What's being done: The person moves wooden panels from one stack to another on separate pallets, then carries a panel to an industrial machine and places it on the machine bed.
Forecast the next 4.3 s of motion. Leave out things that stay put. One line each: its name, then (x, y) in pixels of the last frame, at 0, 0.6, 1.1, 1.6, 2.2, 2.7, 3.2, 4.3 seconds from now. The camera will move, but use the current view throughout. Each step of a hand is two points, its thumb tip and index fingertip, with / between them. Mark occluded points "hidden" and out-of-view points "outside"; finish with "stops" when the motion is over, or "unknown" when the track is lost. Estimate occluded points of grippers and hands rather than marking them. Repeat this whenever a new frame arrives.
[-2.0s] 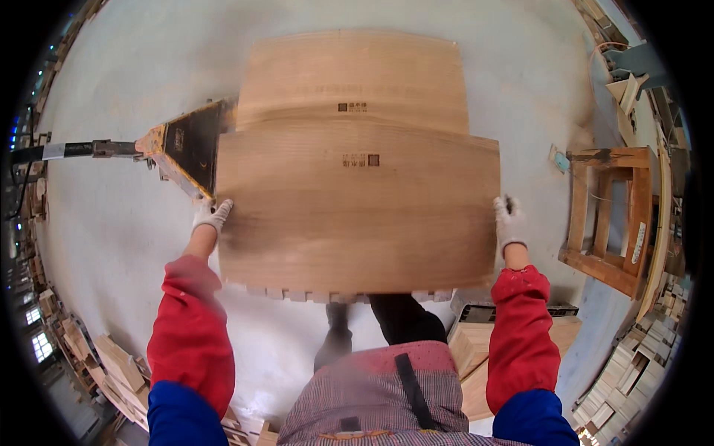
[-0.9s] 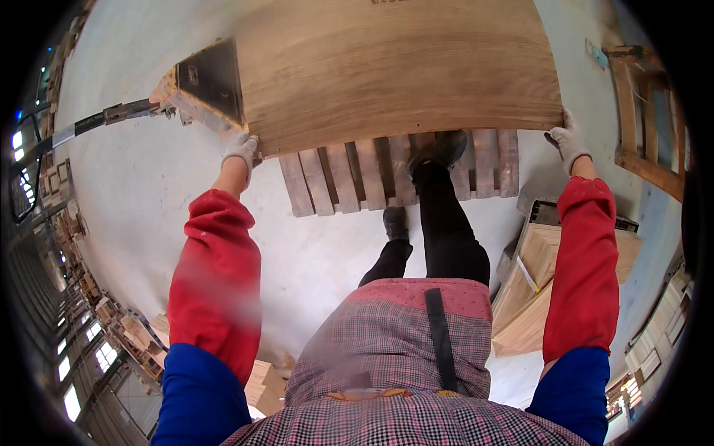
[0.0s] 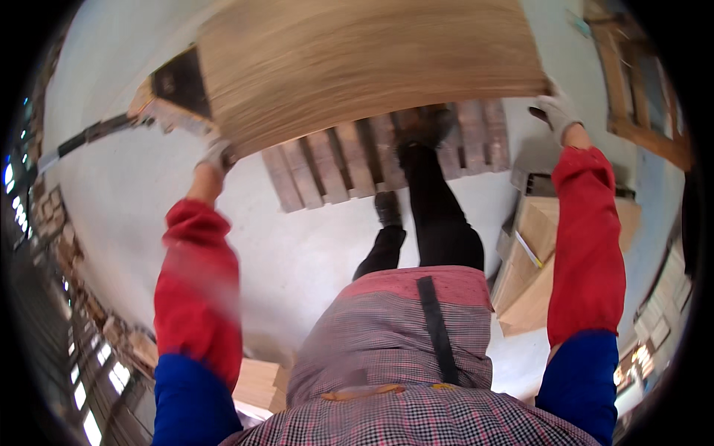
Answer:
left hand: (223, 143)/(223, 136) (232, 157)/(205, 123) (233, 158)/(206, 122) (231, 162)/(204, 125) (235, 164)/(208, 136) (240, 168)/(216, 145) (248, 243)/(230, 219) (243, 161)/(210, 134)
right hand: (538, 100)/(537, 76) (524, 94)/(525, 81) (526, 97)/(528, 86) (526, 98)/(530, 89) (534, 101)/(537, 94) (530, 102)/(533, 94) (503, 247)/(507, 233) (526, 108)/(530, 100)

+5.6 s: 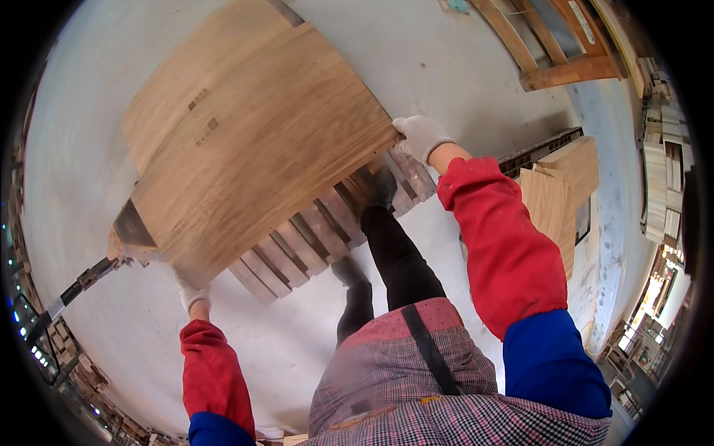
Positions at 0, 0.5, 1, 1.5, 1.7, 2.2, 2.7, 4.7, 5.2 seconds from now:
stack of wooden panels: (257, 162) (257, 158) (257, 159) (261, 157) (262, 160) (282, 143) (280, 143) (263, 152) (263, 152)
left hand: (204, 285)/(173, 267) (199, 281)/(176, 265) (193, 271)/(175, 266) (203, 279)/(177, 262) (174, 285)/(164, 264) (220, 90)/(214, 94) (221, 93)/(218, 98) (251, 329)/(259, 327) (237, 251)/(240, 248)
right hand: (403, 141)/(402, 131) (398, 138)/(400, 130) (396, 138)/(402, 131) (400, 143)/(402, 129) (387, 162)/(399, 151) (328, 180)/(328, 196) (323, 196)/(323, 207) (501, 285)/(506, 281) (458, 337)/(457, 330)

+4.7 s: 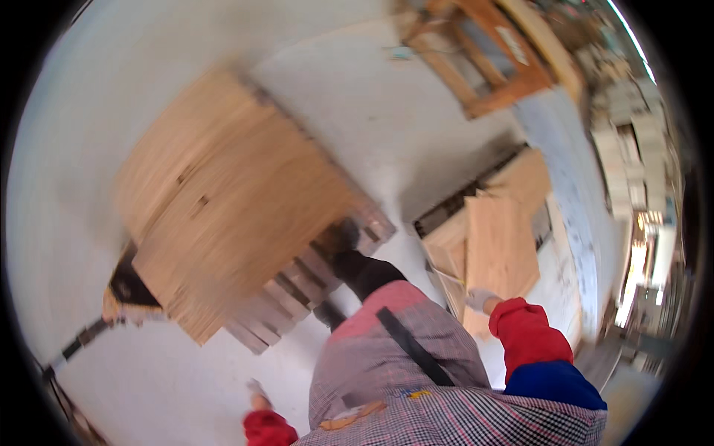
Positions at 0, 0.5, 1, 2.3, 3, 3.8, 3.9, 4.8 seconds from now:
light wooden panel: hidden (525, 22) (525, 22) (525, 22) (525, 22) (520, 40) (517, 41) (548, 118)
left hand: (248, 378)/(255, 376) (227, 308)/(229, 305) (311, 269)/(308, 265) (521, 85)/(522, 84) (543, 80)/(542, 81) outside outside (526, 47)/(527, 54)
right hand: (465, 301)/(470, 296) (437, 353)/(436, 347) (466, 308)/(462, 310) (499, 169)/(494, 172) (527, 187)/(524, 186) (528, 63)/(518, 63) (527, 59)/(517, 57) (540, 120)/(534, 126)

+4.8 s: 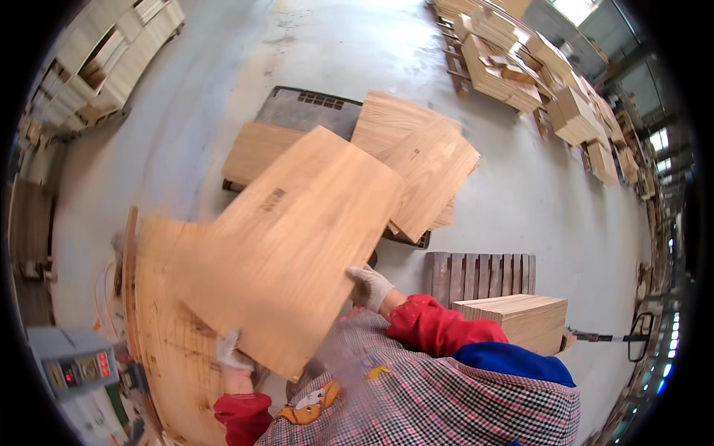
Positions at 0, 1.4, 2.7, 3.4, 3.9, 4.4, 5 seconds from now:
light wooden panel: (296, 245) (412, 172) (420, 173) stops
light wooden panel: (259, 153) (259, 153) (276, 144) (271, 147) (263, 166) (272, 119) (242, 241)
left hand: (232, 341)/(228, 327) (323, 245)/(319, 245) (277, 232)/(274, 243) (274, 228)/(267, 232) (248, 243)/(251, 254) (290, 252)/(298, 267) (270, 294)/(273, 296)
right hand: (349, 269)/(346, 262) (380, 214)/(380, 209) (323, 187)/(331, 177) (326, 191)/(330, 186) (309, 208)/(321, 203) (363, 184)/(366, 192) (399, 217)/(395, 219)

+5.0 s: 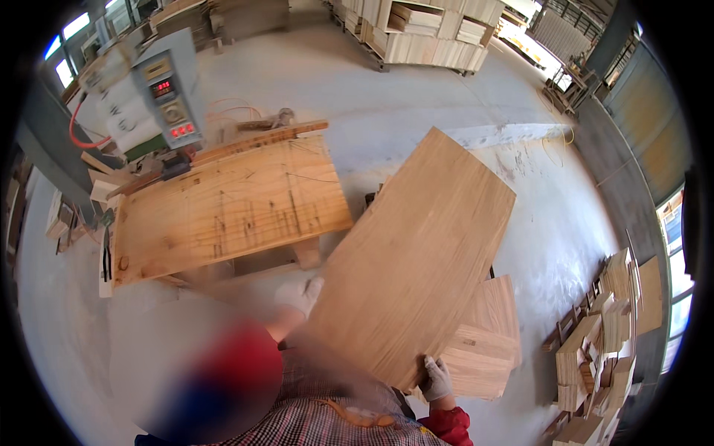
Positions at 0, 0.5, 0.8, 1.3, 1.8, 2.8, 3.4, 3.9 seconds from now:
light wooden panel: (413, 259) (253, 252) (222, 232) (234, 219) (233, 214) (208, 224) (212, 223) (214, 224)
left hand: (318, 282)/(313, 285) (186, 236)/(180, 239) (183, 284)/(177, 258) (180, 296)/(171, 268) (172, 290)/(164, 261) (147, 290)/(137, 260) stops
right hand: (429, 358)/(425, 356) (264, 343)/(264, 341) (224, 328)/(225, 332) (359, 257)/(377, 227) (366, 242)/(369, 198) (337, 250)/(342, 204) (350, 250)/(350, 207) (343, 251)/(348, 210)

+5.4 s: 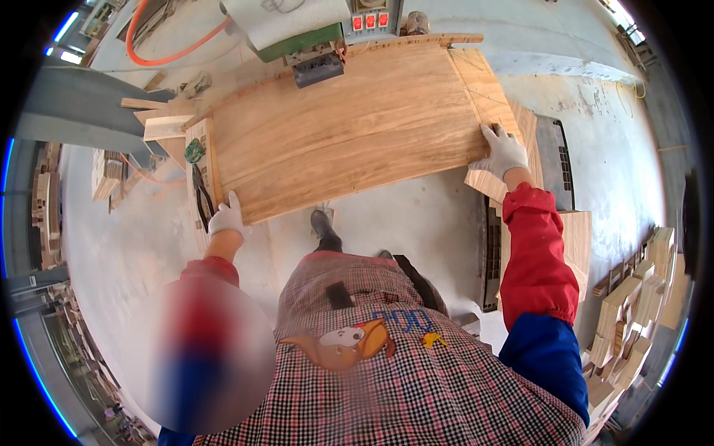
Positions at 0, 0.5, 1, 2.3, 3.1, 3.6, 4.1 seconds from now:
light wooden panel: (346, 134) (342, 131) (342, 135) (344, 133) (379, 154) (428, 205) (500, 264)
left hand: (250, 231)/(229, 190) (250, 230)/(229, 190) (251, 230)/(230, 191) (249, 231)/(230, 192) (299, 276)/(296, 247) (306, 225)/(304, 203) (441, 230)/(445, 211)
right hand: (477, 168)/(486, 124) (478, 168)/(486, 125) (479, 168)/(487, 128) (476, 169)/(487, 127) (386, 255)/(380, 248) (420, 304)/(416, 296) (467, 329)/(459, 321)

